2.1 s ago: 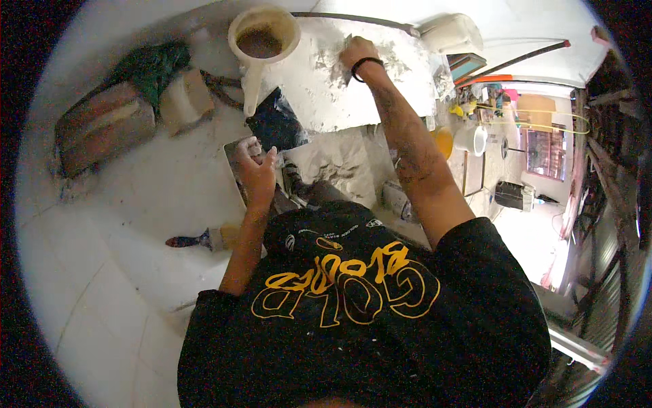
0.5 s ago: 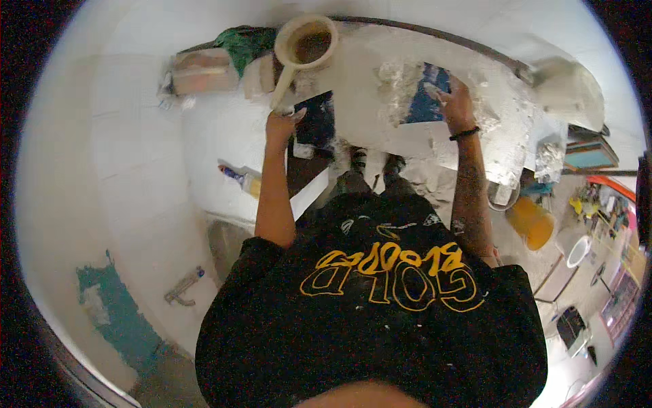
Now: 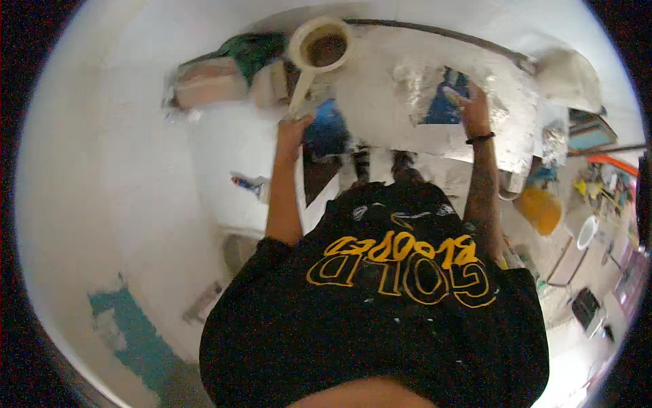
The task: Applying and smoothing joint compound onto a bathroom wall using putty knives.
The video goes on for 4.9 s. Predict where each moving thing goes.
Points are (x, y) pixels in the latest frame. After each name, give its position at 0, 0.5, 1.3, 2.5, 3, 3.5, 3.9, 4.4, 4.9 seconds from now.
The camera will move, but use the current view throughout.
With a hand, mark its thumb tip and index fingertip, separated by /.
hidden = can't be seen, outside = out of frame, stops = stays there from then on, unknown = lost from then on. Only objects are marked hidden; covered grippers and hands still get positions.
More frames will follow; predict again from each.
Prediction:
blue steel putty knife: (325, 130) (235, 145) (428, 48) (419, 36) (459, 43) (433, 34) (424, 58) (402, 75) (413, 59)
blue steel putty knife: (446, 99) (431, 99) (446, 61) (450, 68) (411, 69) (482, 85) (464, 84) (438, 56) (434, 74)
left hand: (313, 117)/(311, 119) (226, 155)/(229, 146) (428, 47)/(417, 46) (424, 27)/(416, 17) (453, 49)/(443, 35) (417, 36)/(420, 27) (412, 68)/(422, 64) (385, 87)/(387, 83) (414, 63)/(407, 50)
right hand: (443, 91)/(449, 80) (430, 93)/(433, 82) (450, 64)/(453, 58) (458, 93)/(457, 85) (430, 86)/(425, 76) (506, 104)/(503, 96) (483, 96)/(481, 89) (457, 64)/(452, 56) (441, 98)/(436, 89)

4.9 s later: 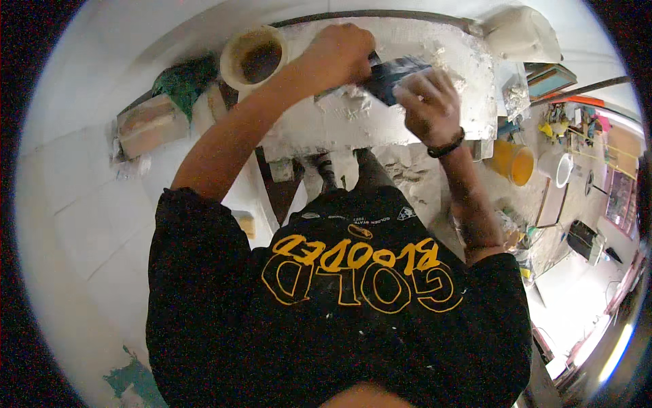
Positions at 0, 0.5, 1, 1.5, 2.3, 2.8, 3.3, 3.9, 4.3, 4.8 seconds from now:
blue steel putty knife: (367, 63) (272, 145) (254, 173) (253, 175) (260, 175) (254, 183) (269, 182) (298, 170) (338, 155) (335, 140)
blue steel putty knife: (395, 79) (356, 137) (358, 96) (377, 84) (360, 84) (356, 95) (342, 68) (365, 91) (379, 69) (441, 90)
left hand: (369, 68)/(358, 54) (262, 140)/(256, 136) (246, 174)/(242, 171) (248, 173)/(243, 170) (255, 174)/(250, 169) (252, 181)/(246, 180) (265, 179)/(261, 175) (292, 163)/(284, 160) (336, 144)/(323, 140) (333, 127)/(323, 127)
right hand: (406, 104)/(401, 97) (351, 163)/(345, 154) (368, 104)/(367, 98) (383, 92)/(386, 90) (370, 89)/(369, 89) (364, 102)/(352, 99) (364, 72)/(346, 70) (378, 107)/(362, 103) (387, 84)/(374, 80) (448, 104)/(450, 101)

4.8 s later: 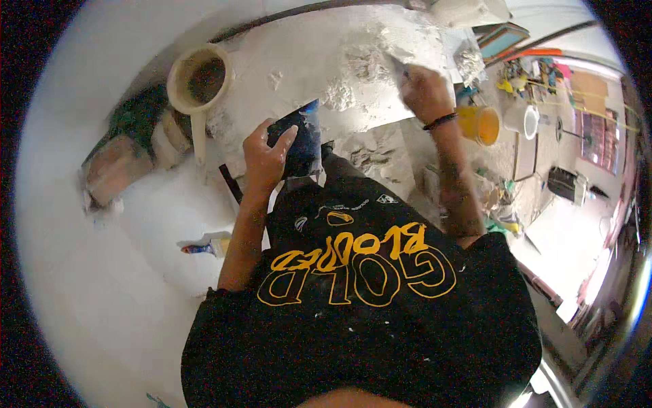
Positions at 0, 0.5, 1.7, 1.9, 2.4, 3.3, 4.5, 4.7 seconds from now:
blue steel putty knife: (300, 140) (266, 152) (253, 154) (257, 156) (260, 154) (288, 137) (272, 136) (272, 136)
blue steel putty knife: (397, 67) (326, 77) (328, 74) (361, 61) (380, 63) (388, 49) (355, 50) (378, 57)
left hand: (295, 127)/(285, 129) (263, 142)/(258, 138) (247, 145)/(242, 141) (248, 148)/(242, 145) (253, 146)/(248, 143) (280, 125)/(277, 122) (268, 123)/(264, 122) (266, 125)/(261, 122)
right hand: (407, 80)/(407, 76) (333, 90)/(332, 86) (337, 91)/(333, 84) (363, 65)/(372, 58) (380, 65)/(386, 60) (386, 67)/(382, 58) (364, 57)/(365, 53) (373, 64)/(373, 59)

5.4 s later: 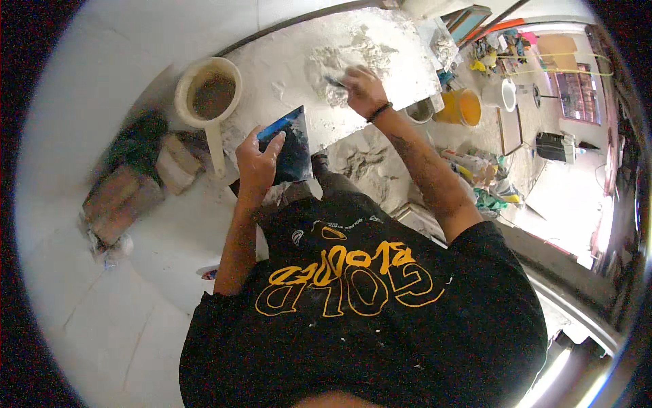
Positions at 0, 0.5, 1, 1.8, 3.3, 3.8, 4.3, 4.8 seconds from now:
blue steel putty knife: (287, 146) (309, 119) (382, 69) (342, 61) (373, 59) (379, 73) (367, 66) (360, 63)
blue steel putty knife: (336, 82) (359, 53) (394, 60) (395, 83) (434, 72) (417, 60) (428, 60) (413, 70)
left hand: (281, 135)/(275, 133) (299, 107)/(284, 108) (378, 56)/(359, 47) (336, 37)/(328, 45) (369, 52)/(357, 45) (376, 67)/(359, 56) (366, 62)/(347, 50) (361, 57)/(332, 43)
right hand: (355, 78)/(345, 78) (376, 51)/(372, 45) (394, 55)/(396, 58) (420, 109)/(415, 93) (438, 88)/(437, 81) (428, 78)/(426, 71) (434, 73)/(435, 71) (419, 79)/(420, 75)

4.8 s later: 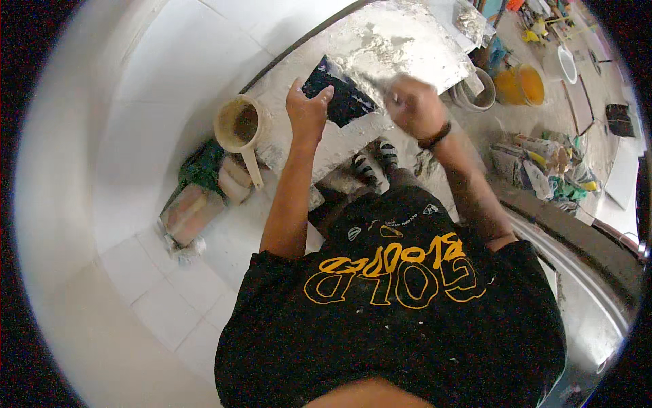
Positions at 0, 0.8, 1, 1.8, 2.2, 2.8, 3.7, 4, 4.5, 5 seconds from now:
blue steel putty knife: (338, 92) (345, 93) (356, 95) (372, 85) (350, 51) (344, 61) (345, 99) (323, 86) (325, 61) (345, 75)
blue steel putty knife: (377, 88) (404, 115) (400, 105) (382, 95) (383, 90) (363, 94) (348, 59) (373, 82) (406, 67) (375, 69)
left hand: (332, 88)/(311, 81) (330, 103)/(336, 99) (343, 102)/(346, 103) (362, 93)/(356, 87) (349, 58)/(339, 46) (338, 65)/(333, 52) (332, 115)/(332, 111) (319, 89)/(306, 78) (323, 50)/(310, 43) (333, 61)/(314, 58)
right hand: (386, 94)/(386, 90) (434, 133)/(419, 118) (419, 114)/(407, 105) (387, 120)/(380, 113) (400, 101)/(392, 100) (390, 96)/(382, 91) (359, 55)/(362, 50) (390, 86)/(385, 84) (424, 75)/(428, 67) (387, 71)/(383, 63)

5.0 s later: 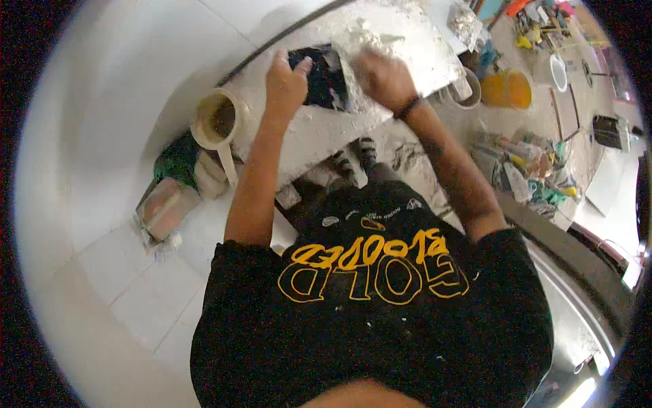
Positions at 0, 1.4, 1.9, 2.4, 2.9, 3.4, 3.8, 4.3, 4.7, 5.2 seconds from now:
blue steel putty knife: (320, 76) (256, 165) (278, 137) (274, 147) (273, 153) (278, 151) (282, 146) (274, 154) (285, 135) (326, 35)
blue steel putty knife: (352, 71) (362, 69) (416, 58) (413, 67) (391, 61) (368, 62) (312, 77) (320, 78) (354, 66) (345, 36)
left hand: (309, 62)/(289, 57) (246, 165)/(240, 164) (266, 137)/(259, 140) (262, 150)/(256, 151) (262, 154)/(253, 148) (269, 152)/(261, 149) (274, 146)/(266, 140) (265, 154)/(258, 152) (275, 126)/(261, 126) (323, 35)/(301, 35)
right hand: (365, 74)/(361, 66) (361, 62)/(370, 52) (417, 50)/(423, 40) (413, 58)/(417, 52) (384, 46)/(390, 41) (357, 49)/(365, 42) (326, 77)/(320, 69) (330, 82)/(325, 73) (359, 53)/(362, 47) (353, 37)/(352, 30)

